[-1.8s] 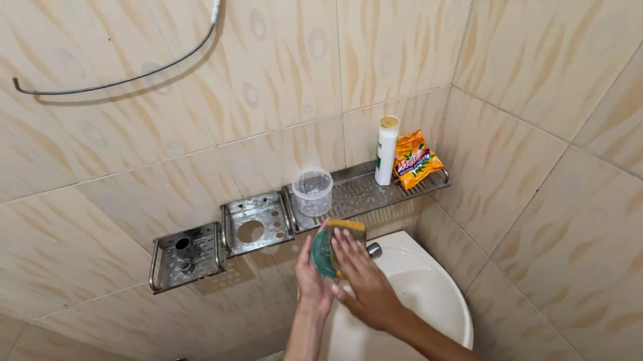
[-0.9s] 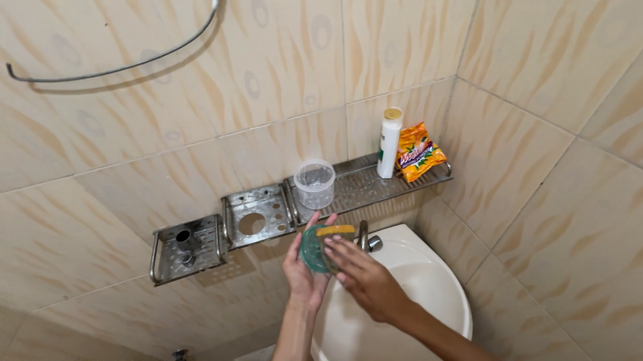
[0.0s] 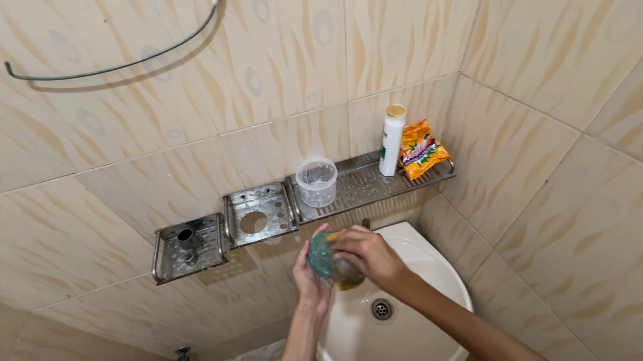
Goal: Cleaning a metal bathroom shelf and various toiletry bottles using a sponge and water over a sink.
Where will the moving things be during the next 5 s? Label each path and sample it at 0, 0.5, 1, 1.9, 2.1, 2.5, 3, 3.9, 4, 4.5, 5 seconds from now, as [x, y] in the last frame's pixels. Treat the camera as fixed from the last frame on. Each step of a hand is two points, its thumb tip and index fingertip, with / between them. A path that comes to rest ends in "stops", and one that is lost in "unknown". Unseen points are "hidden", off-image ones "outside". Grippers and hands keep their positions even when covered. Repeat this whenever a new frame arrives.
round teal plastic lid: [323, 256] [322, 248] [319, 245] [318, 248] [317, 247] [319, 255] [338, 273] [329, 263] [330, 266] [337, 277] [336, 273]
yellow sponge with dark scouring pad: [346, 263] [344, 249] [337, 233] [335, 237] [340, 241] [337, 247] [345, 259] [350, 261] [349, 265] [354, 275] [348, 275]
left hand: [306, 242]/[325, 224] [309, 237]/[328, 217] [299, 236]/[316, 219] [312, 232]/[334, 215] [302, 235]/[323, 217] [308, 242]/[332, 227] [316, 236]/[351, 244] [314, 241]/[342, 242] [316, 243]/[341, 246] [314, 244]/[359, 265] [319, 243]/[353, 266]
right hand: [340, 259]/[333, 249] [331, 267]/[334, 244] [335, 248]/[327, 231] [319, 281]/[321, 234] [329, 285]/[329, 240] [335, 285]/[325, 245] [345, 299]/[326, 249] [346, 286]/[341, 235] [346, 289]/[340, 236] [349, 299]/[338, 249] [346, 276]/[337, 248]

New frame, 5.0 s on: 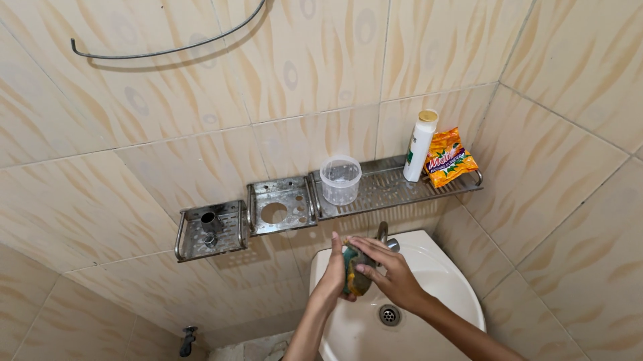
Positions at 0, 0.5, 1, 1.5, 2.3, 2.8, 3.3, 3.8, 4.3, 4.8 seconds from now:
round teal plastic lid: [348, 266] [356, 262] [350, 257] [355, 256] [334, 252] [334, 232] [335, 173] [348, 169] [348, 172] [329, 163]
yellow sponge with dark scouring pad: [360, 269] [368, 265] [364, 268] [370, 270] [353, 276] [341, 265] [365, 219] [382, 201] [392, 203] [421, 213]
left hand: [334, 235]/[365, 262] [353, 247]/[340, 243] [341, 240]/[356, 233] [345, 241]/[359, 234] [314, 239]/[329, 226] [306, 220]/[332, 207] [339, 165]/[330, 148] [364, 172]/[351, 150] [367, 167]/[353, 144] [423, 199]/[421, 189]
right hand: [358, 269]/[352, 241] [379, 263]/[368, 248] [365, 257]/[370, 246] [368, 255]/[373, 250] [347, 261]/[348, 254] [335, 251]/[334, 241] [373, 204]/[377, 200] [398, 186]/[400, 184] [412, 199]/[407, 200] [435, 204]/[431, 192]

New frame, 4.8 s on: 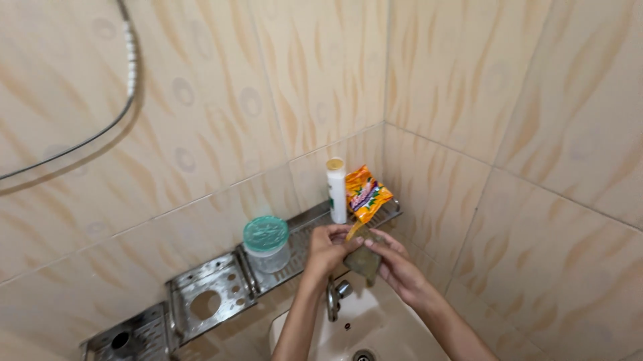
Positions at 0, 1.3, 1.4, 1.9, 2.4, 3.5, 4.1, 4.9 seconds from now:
yellow sponge with dark scouring pad: [363, 255] [388, 232] [391, 233] [391, 225] [358, 229] [365, 291] [349, 257] [343, 274]
white Pantene bottle with gold cap: [337, 192] [337, 192] [340, 176] [334, 194] [334, 228] [345, 268] [329, 254] [348, 298]
left hand: [360, 241]/[356, 230] [354, 185]/[344, 181] [359, 178]/[331, 162] [346, 179]/[333, 175] [345, 213]/[350, 204] [334, 228]/[342, 231] [325, 231]/[331, 234] [306, 255]/[343, 254]
right hand: [371, 242]/[365, 231] [405, 222]/[386, 224] [409, 223]/[389, 224] [406, 222]/[395, 222] [357, 257]/[367, 221] [352, 299]/[348, 284] [346, 277]/[346, 239] [375, 340]/[344, 295]

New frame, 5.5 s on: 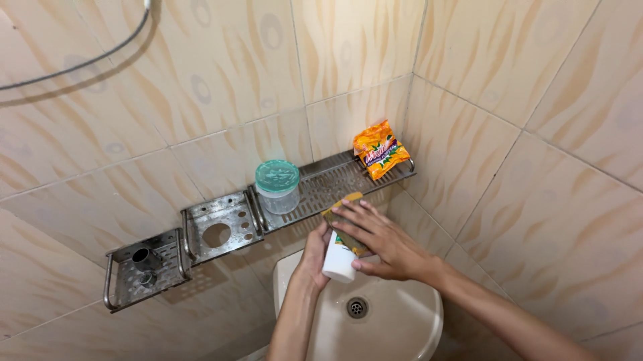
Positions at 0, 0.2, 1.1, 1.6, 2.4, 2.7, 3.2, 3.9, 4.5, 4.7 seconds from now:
yellow sponge with dark scouring pad: [347, 221] [339, 228] [351, 205] [330, 259] [326, 251] [323, 253] [320, 228] [319, 209] [324, 202] [318, 223]
white Pantene bottle with gold cap: [344, 244] [337, 240] [342, 237] [338, 215] [336, 218] [333, 213] [318, 201] [326, 196] [318, 212] [310, 207]
left hand: [325, 220]/[349, 217] [306, 212]/[346, 216] [304, 209]/[349, 204] [287, 209]/[342, 202] [279, 220]/[336, 211] [279, 216]/[329, 210] [278, 205]/[325, 196] [284, 197]/[332, 191] [304, 201]/[320, 194] [309, 212]/[316, 206]
right hand: [353, 264]/[335, 221] [349, 283]/[329, 235] [349, 253]/[335, 211] [347, 305]/[314, 271] [342, 287]/[315, 263] [344, 298]/[312, 267] [335, 266]/[309, 238] [329, 252]/[303, 221] [331, 238]/[313, 203] [338, 254]/[310, 235]

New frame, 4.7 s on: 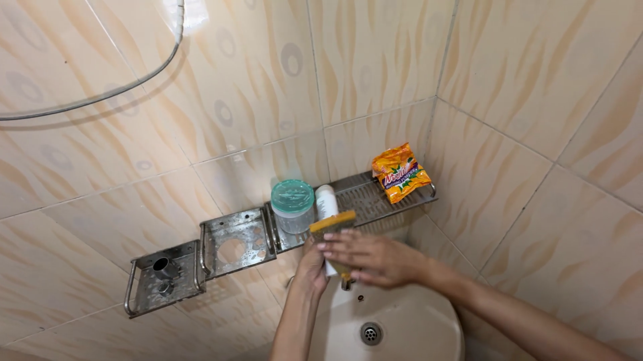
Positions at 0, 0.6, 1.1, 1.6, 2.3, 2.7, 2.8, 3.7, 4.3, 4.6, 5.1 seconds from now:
yellow sponge with dark scouring pad: [336, 241] [358, 201] [336, 240] [350, 221] [338, 269] [337, 267] [342, 234] [349, 218] [364, 218] [360, 210] [365, 223]
white Pantene bottle with gold cap: [329, 223] [350, 237] [338, 204] [344, 226] [346, 229] [339, 225] [340, 231] [351, 259] [344, 231] [349, 226] [342, 223]
left hand: [328, 228]/[335, 222] [305, 214]/[352, 210] [320, 222]/[339, 215] [326, 215]/[350, 213] [299, 213]/[341, 200] [300, 214]/[348, 203] [300, 217]/[348, 206] [334, 222]/[360, 228] [356, 242]/[351, 228] [351, 240]/[350, 224] [350, 238]/[352, 218]
right hand: [353, 275]/[327, 252] [353, 232]/[338, 199] [346, 284]/[322, 248] [359, 267]/[339, 228] [356, 315]/[324, 281] [354, 297]/[324, 273] [350, 274]/[325, 248] [346, 242]/[335, 208] [360, 235]/[349, 209] [363, 213]/[352, 202] [372, 240]/[356, 216]

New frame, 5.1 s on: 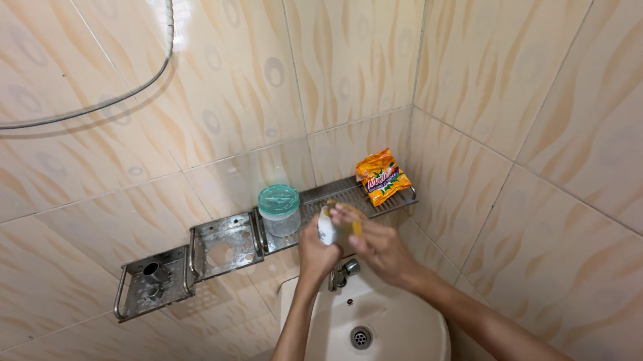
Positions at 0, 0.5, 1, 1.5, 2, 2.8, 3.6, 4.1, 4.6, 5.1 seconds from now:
yellow sponge with dark scouring pad: [346, 223] [339, 229] [334, 219] [349, 204] [344, 201] [351, 233] [349, 246] [349, 226] [338, 235] [355, 257]
white Pantene bottle with gold cap: [327, 226] [323, 239] [300, 219] [297, 198] [303, 196] [324, 210] [335, 244] [339, 235] [335, 249] [338, 250]
left hand: [335, 240]/[336, 221] [318, 225]/[319, 213] [292, 214]/[290, 199] [280, 186]/[277, 183] [305, 190]/[296, 181] [326, 183]/[325, 168] [334, 198]/[333, 197] [342, 186]/[317, 176] [317, 191]/[307, 194] [328, 186]/[320, 188]
right hand: [352, 238]/[337, 216] [345, 256]/[333, 232] [337, 237]/[328, 211] [348, 223]/[349, 188] [351, 220]/[341, 193] [352, 222]/[338, 227] [347, 238]/[334, 238] [346, 215]/[335, 220] [332, 227]/[331, 229] [356, 244]/[325, 249]

